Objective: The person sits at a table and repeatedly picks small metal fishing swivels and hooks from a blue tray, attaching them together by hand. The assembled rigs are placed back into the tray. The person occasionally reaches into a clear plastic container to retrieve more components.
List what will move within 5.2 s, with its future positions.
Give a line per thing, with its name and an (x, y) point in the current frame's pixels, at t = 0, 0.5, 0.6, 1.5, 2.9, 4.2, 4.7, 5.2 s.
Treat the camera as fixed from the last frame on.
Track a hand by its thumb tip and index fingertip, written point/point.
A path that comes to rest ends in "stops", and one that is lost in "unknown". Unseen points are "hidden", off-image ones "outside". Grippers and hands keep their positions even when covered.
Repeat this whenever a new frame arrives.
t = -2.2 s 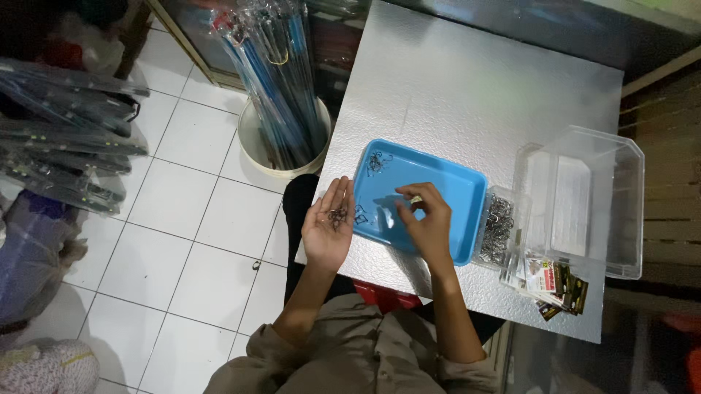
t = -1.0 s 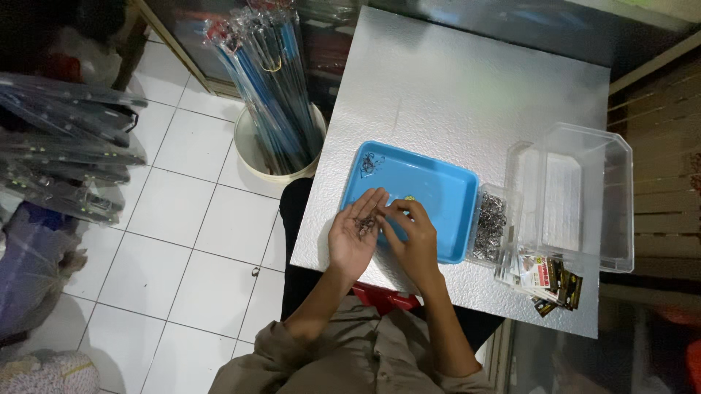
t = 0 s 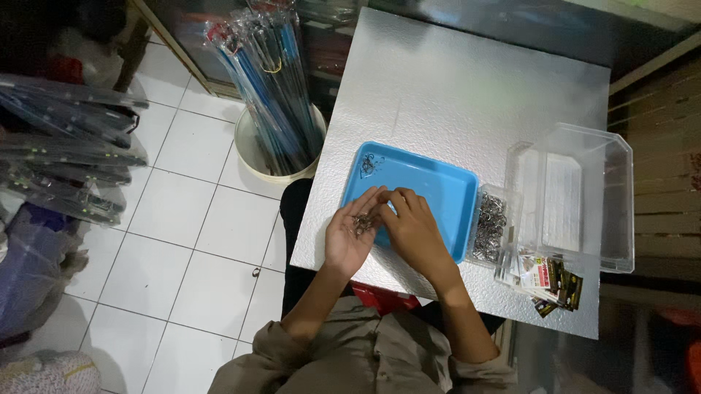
bunch of small dark fishing hooks: (363, 222) (361, 223) (362, 222) (366, 221) (359, 224) (328, 217) (327, 218) (335, 216)
left hand: (352, 202)/(374, 187) (353, 202)/(376, 185) (352, 202)/(375, 185) (357, 202)/(378, 186) (350, 203)/(369, 190) (314, 201)/(332, 184) (312, 202)/(330, 185) (321, 199)/(342, 182)
right hand: (387, 214)/(384, 217) (379, 229)/(379, 230) (377, 228)/(378, 228) (375, 215)/(376, 213) (391, 195)/(386, 198) (372, 214)/(355, 201) (379, 221)/(363, 213) (376, 231)/(356, 209)

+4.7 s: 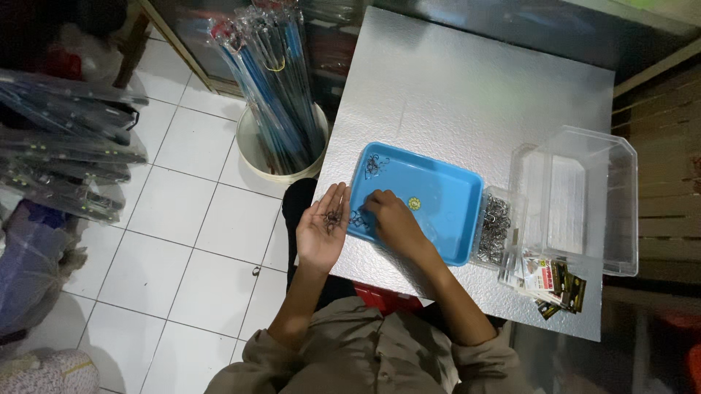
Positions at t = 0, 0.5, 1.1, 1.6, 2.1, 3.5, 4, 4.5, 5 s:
bunch of small dark fishing hooks: (331, 219) (339, 216) (363, 223) (365, 222) (367, 223) (310, 217) (323, 221) (346, 221) (361, 221)
left hand: (316, 202)/(334, 186) (325, 200)/(346, 182) (349, 202)/(373, 181) (352, 201)/(375, 181) (355, 201)/(375, 184) (293, 203)/(306, 181) (308, 206)/(323, 186) (330, 203)/(350, 183) (345, 200)/(365, 181)
right hand: (383, 222)/(367, 214) (380, 232)/(360, 210) (380, 220)/(376, 213) (383, 221)/(380, 218) (385, 220)/(384, 221) (375, 215)/(376, 215) (363, 219)/(366, 218) (378, 221)/(374, 215) (375, 230)/(374, 227)

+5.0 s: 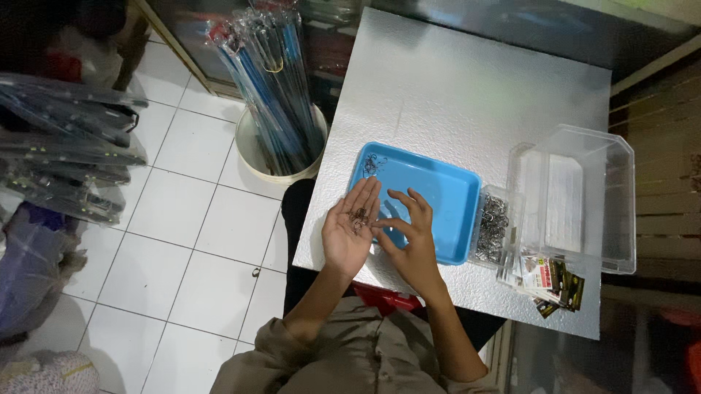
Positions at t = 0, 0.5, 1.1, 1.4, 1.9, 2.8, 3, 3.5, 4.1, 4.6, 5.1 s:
bunch of small dark fishing hooks: (359, 219) (364, 219) (364, 219) (367, 220) (355, 218) (334, 216) (341, 217) (381, 227) (398, 234) (343, 225) (324, 223)
small metal fishing hook: hidden hidden (384, 221) (384, 220) (401, 215) (368, 218) hidden hidden hidden hidden hidden
small metal fishing hook: hidden hidden hidden hidden hidden hidden hidden hidden hidden (386, 214) (362, 213)
left hand: (343, 198)/(363, 179) (347, 200)/(367, 182) (347, 201)/(365, 182) (349, 202)/(369, 183) (339, 200)/(355, 181) (317, 199)/(332, 180) (325, 200)/(342, 181) (370, 204)/(393, 189) (392, 210)/(415, 198) (330, 202)/(348, 185) (310, 201)/(326, 184)
right hand: (372, 228)/(372, 225) (381, 223)/(378, 222) (390, 221)/(387, 219) (390, 220)/(387, 219) (407, 214)/(406, 214) (373, 218)/(372, 216) (378, 221)/(376, 214) (397, 218)/(392, 210) (414, 223)/(412, 221) (389, 219)/(390, 213) (367, 214)/(367, 210)

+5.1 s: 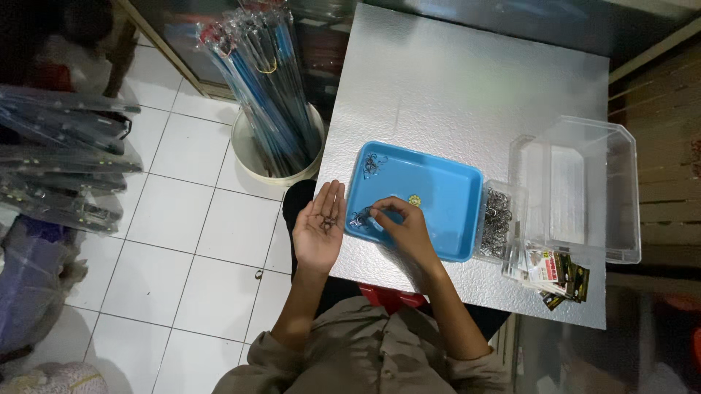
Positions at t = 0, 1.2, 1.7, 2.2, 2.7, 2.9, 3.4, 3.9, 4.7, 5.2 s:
bunch of small dark fishing hooks: (326, 223) (371, 224) (428, 226) (425, 225) (387, 221) (358, 214) (322, 210) stops
small metal fishing hook: hidden hidden hidden hidden (428, 204) (405, 194) (371, 190) (365, 190) (366, 192) (368, 197)
left hand: (311, 202)/(327, 184) (357, 200)/(379, 182) (419, 201)/(443, 183) (418, 198)/(443, 181) (379, 196)/(398, 176) (347, 193)/(362, 172) (306, 193)/(318, 170) stops
right hand: (370, 213)/(369, 209) (414, 223)/(411, 215) (445, 226)/(447, 214) (442, 226)/(445, 222) (432, 208)/(435, 205) (409, 196)/(411, 194) (375, 192)/(376, 188) (372, 192)/(373, 190) (376, 199)/(369, 194) (383, 181)/(375, 176)

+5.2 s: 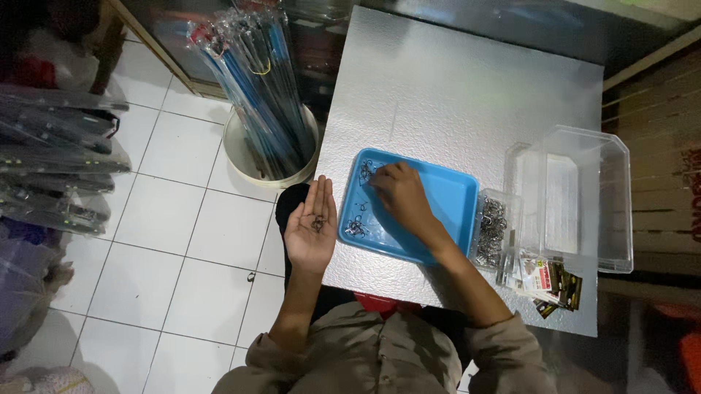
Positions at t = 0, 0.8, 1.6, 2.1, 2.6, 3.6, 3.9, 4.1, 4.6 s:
bunch of small dark fishing hooks: (318, 222) (320, 223) (323, 225) (321, 226) (331, 225) (355, 231) stops
left hand: (302, 205)/(315, 182) (303, 205)/(317, 182) (307, 205)/(321, 182) (306, 205)/(320, 183) (314, 204)/(330, 182) (346, 198)/(364, 184) (347, 198)/(364, 188) (345, 197)/(362, 189) (345, 205)/(356, 206)
right hand: (378, 190)/(369, 185) (370, 206)/(366, 202) (369, 199)/(367, 197) (375, 201)/(373, 191) (365, 200)/(365, 193) (358, 229)/(356, 232) (355, 232)/(355, 232) (358, 233)/(356, 232) (359, 229)/(362, 228)

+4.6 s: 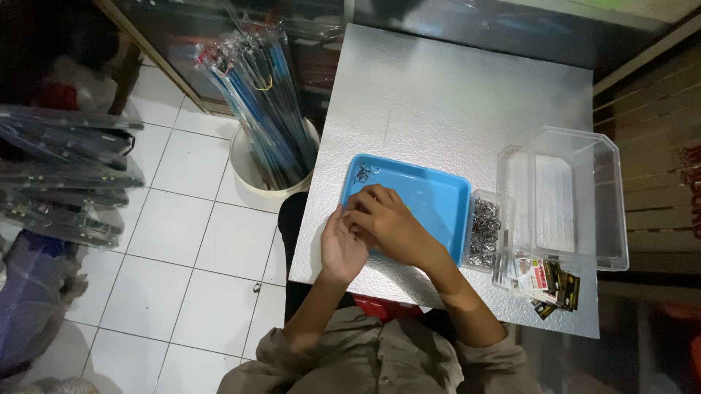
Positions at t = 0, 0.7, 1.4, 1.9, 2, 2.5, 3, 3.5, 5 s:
bunch of small dark fishing hooks: (355, 231) (357, 231) (314, 224) (332, 225) (333, 225) (349, 228) (352, 229) (357, 230) (361, 233)
left hand: (342, 207)/(352, 207) (344, 195)/(359, 196) (296, 204)/(314, 183) (314, 203)/(335, 183) (314, 203)/(335, 183) (331, 202)/(357, 181) (334, 203)/(361, 182) (344, 206)/(366, 186) (349, 210)/(369, 191)
right hand: (353, 226)/(356, 225) (355, 217)/(356, 216) (367, 202)/(365, 195) (356, 199)/(357, 193) (358, 200)/(357, 193) (348, 244)/(345, 236) (347, 237)/(347, 236) (361, 224)/(363, 215) (382, 231)/(386, 219)

